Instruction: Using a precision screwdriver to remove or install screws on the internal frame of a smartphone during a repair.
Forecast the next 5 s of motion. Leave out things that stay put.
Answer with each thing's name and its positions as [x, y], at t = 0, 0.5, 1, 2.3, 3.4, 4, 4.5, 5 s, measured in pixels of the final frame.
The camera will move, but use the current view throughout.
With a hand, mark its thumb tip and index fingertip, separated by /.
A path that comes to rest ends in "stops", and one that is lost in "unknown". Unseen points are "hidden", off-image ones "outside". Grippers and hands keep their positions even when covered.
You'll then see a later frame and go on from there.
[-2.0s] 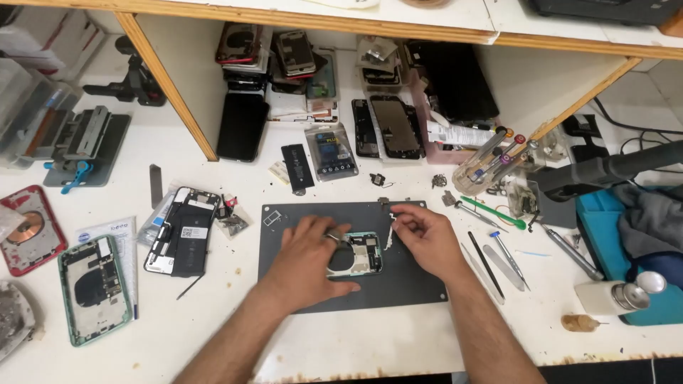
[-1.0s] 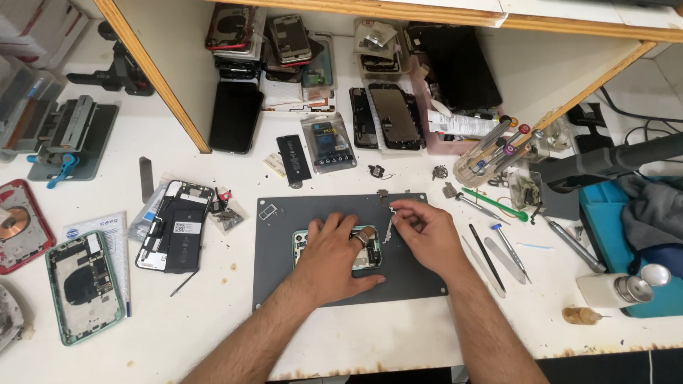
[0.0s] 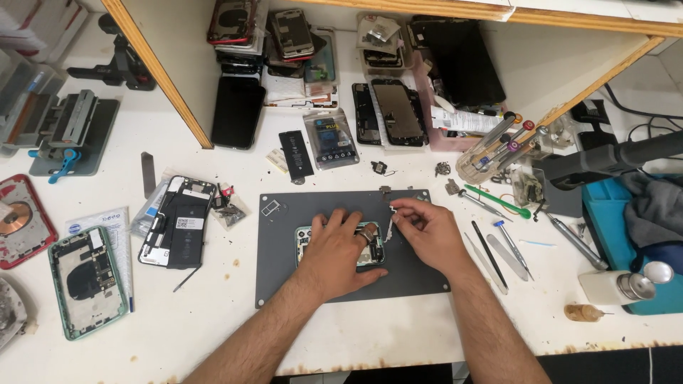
open mint-green phone chassis with cameras: [339, 244] [340, 244] [340, 245] [338, 244] [344, 234] stops
thin silver metal bracket: [390, 225] [386, 230] [378, 236] [386, 229] hidden hidden hidden hidden
left hand: [378, 273]/[370, 231] [380, 272]/[370, 231] [372, 264]/[363, 249] [363, 274]/[356, 275] [345, 260]/[339, 215] [356, 253]/[354, 203] [356, 256]/[351, 206] [354, 260]/[349, 210]
right hand: [398, 221]/[393, 206] [394, 226]/[387, 211] [387, 234]/[380, 217] [394, 223]/[388, 208] [397, 268]/[395, 208] [392, 253]/[392, 200] [392, 255]/[397, 202] [394, 257]/[398, 207]

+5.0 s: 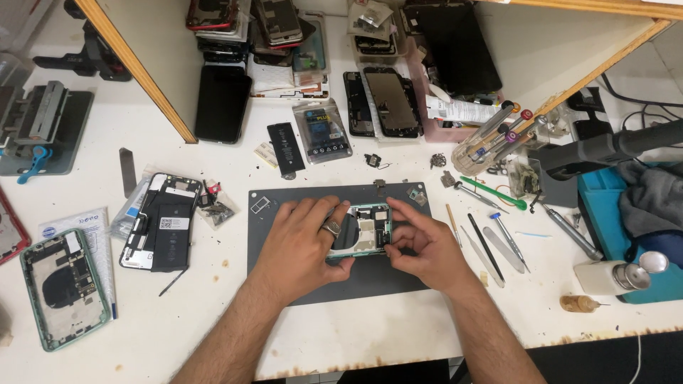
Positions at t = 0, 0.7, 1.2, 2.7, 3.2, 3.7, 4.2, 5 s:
open mint-green phone chassis with cameras: [344, 233] [347, 229] [349, 230] [344, 231] [338, 231] [328, 244] stops
left hand: [349, 259]/[342, 207] [352, 254]/[347, 202] [354, 254]/[350, 202] [348, 257]/[344, 205] [342, 260]/[332, 213] [338, 276]/[322, 237] [336, 272]/[327, 231] [375, 277]/[355, 231]
right hand: [390, 254]/[393, 203] [388, 243]/[381, 215] [392, 242]/[385, 216] [387, 242]/[378, 218] [396, 235]/[386, 211] [432, 266]/[423, 259] [425, 281]/[415, 270] [421, 283]/[414, 269]

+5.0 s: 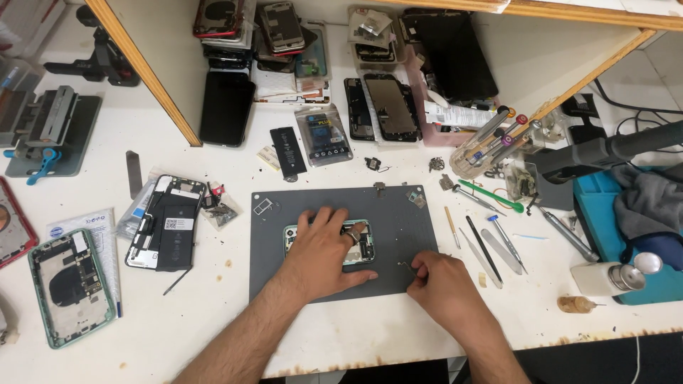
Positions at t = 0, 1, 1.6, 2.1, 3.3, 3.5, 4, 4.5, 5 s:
thin silver metal bracket: [413, 271] [395, 248] [371, 245] [368, 243] [369, 240] [369, 241] [369, 241] hidden hidden
silver precision screwdriver with blue cap: [506, 241] [506, 241] [506, 241] [506, 241] [506, 241] [506, 241] [506, 241] [504, 235] [524, 210]
left hand: [375, 277]/[356, 231] [358, 271]/[348, 225] [357, 269]/[350, 225] [357, 266]/[350, 226] [364, 268]/[344, 244] [365, 268]/[347, 240] [364, 268]/[356, 232] [324, 273]/[312, 214] [317, 272]/[303, 230]
right hand: [420, 283]/[414, 270] [403, 252]/[397, 237] [371, 240]/[370, 234] [370, 240]/[369, 234] [380, 261]/[371, 249] [381, 260]/[371, 249] [380, 260]/[372, 248] [479, 239]/[487, 224] [515, 210]/[516, 200]

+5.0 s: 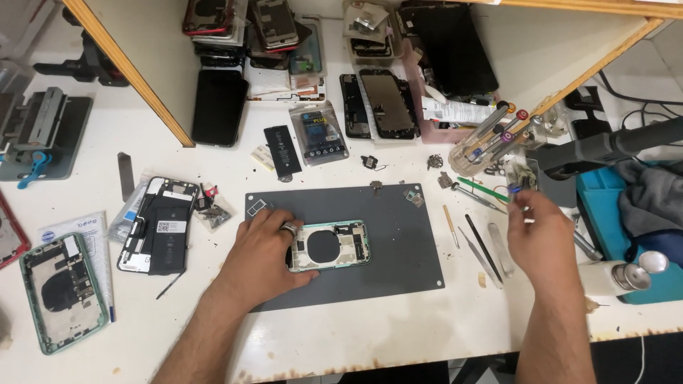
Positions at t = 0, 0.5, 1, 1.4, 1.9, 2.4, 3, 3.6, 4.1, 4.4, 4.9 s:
silver precision screwdriver with blue cap: [523, 208] [426, 177] [428, 180] [425, 183] [422, 186] stops
left hand: [310, 274]/[296, 231] [327, 276]/[311, 222] [352, 269]/[348, 227] [356, 270]/[352, 229] [354, 268]/[351, 227] [353, 268]/[350, 225] [352, 268]/[348, 221] [355, 269]/[354, 230] [361, 269]/[354, 231] stops
right hand: [514, 208]/[516, 197] [412, 196]/[447, 153] [414, 198]/[451, 156] [413, 200]/[448, 161] [410, 203]/[444, 163] [413, 203]/[446, 164] [413, 204]/[444, 165] stops

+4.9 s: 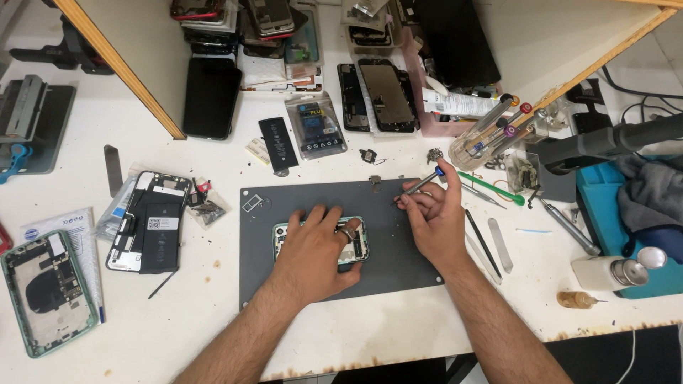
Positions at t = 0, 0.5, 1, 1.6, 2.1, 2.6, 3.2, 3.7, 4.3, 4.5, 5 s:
right hand: [408, 199]/[441, 161] [406, 197]/[441, 159] [405, 195]/[441, 158] [405, 193]/[406, 177] [414, 189]/[419, 174] [408, 195]/[413, 179] [406, 197]/[410, 182] [411, 196]/[414, 177] stops

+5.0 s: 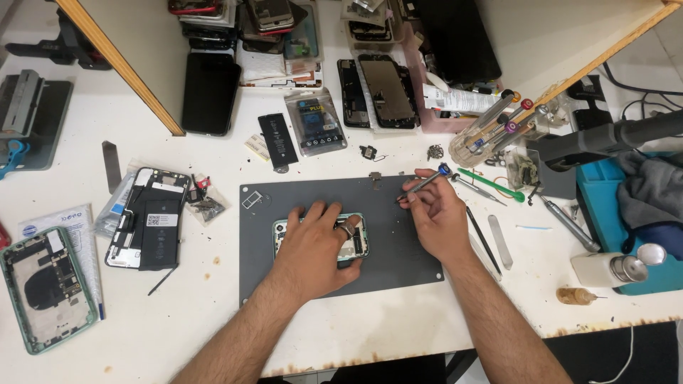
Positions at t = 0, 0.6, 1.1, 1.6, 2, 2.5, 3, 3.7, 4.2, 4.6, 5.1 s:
silver precision screwdriver with blue cap: [424, 183] [425, 184] [392, 211] [398, 187] [386, 198] [383, 198] [375, 205] [376, 207] [377, 206] stops
right hand: [412, 196]/[415, 173] [414, 198]/[417, 173] [382, 214]/[421, 168] [387, 204]/[431, 154] [380, 213]/[404, 172] [377, 212]/[397, 173] [374, 217]/[381, 186] [378, 212]/[377, 190] [378, 212]/[379, 191] [374, 215]/[381, 184] [380, 214]/[394, 181]

